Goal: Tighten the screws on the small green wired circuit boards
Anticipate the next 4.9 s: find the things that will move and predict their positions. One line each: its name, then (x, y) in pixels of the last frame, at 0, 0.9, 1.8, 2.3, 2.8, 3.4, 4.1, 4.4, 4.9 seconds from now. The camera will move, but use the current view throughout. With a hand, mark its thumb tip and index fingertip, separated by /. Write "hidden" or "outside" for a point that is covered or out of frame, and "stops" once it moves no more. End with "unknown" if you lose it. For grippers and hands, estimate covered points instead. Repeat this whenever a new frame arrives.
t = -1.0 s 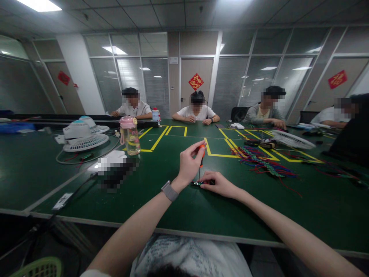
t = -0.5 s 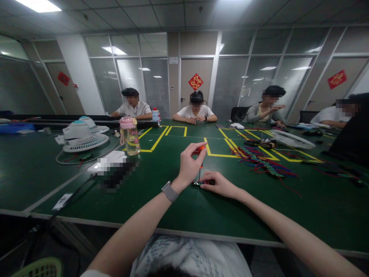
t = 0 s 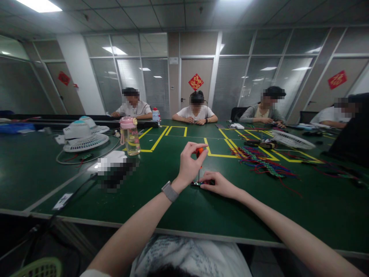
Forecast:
left hand: (206, 151)/(208, 146) (207, 151)/(210, 148) (205, 149)/(207, 144) (205, 149)/(208, 145) (206, 150)/(208, 146) (201, 147)/(208, 144) (205, 149)/(207, 143) (200, 147)/(205, 139) (202, 147)/(207, 141)

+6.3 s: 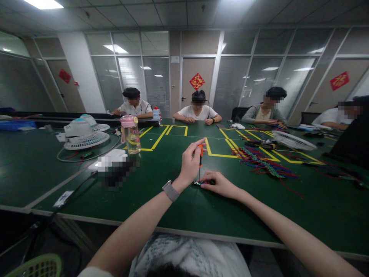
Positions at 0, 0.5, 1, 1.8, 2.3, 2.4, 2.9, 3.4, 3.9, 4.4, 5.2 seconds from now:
left hand: (200, 146)/(206, 140) (201, 146)/(207, 139) (202, 147)/(208, 140) (203, 148)/(208, 141) (204, 148)/(211, 144) stops

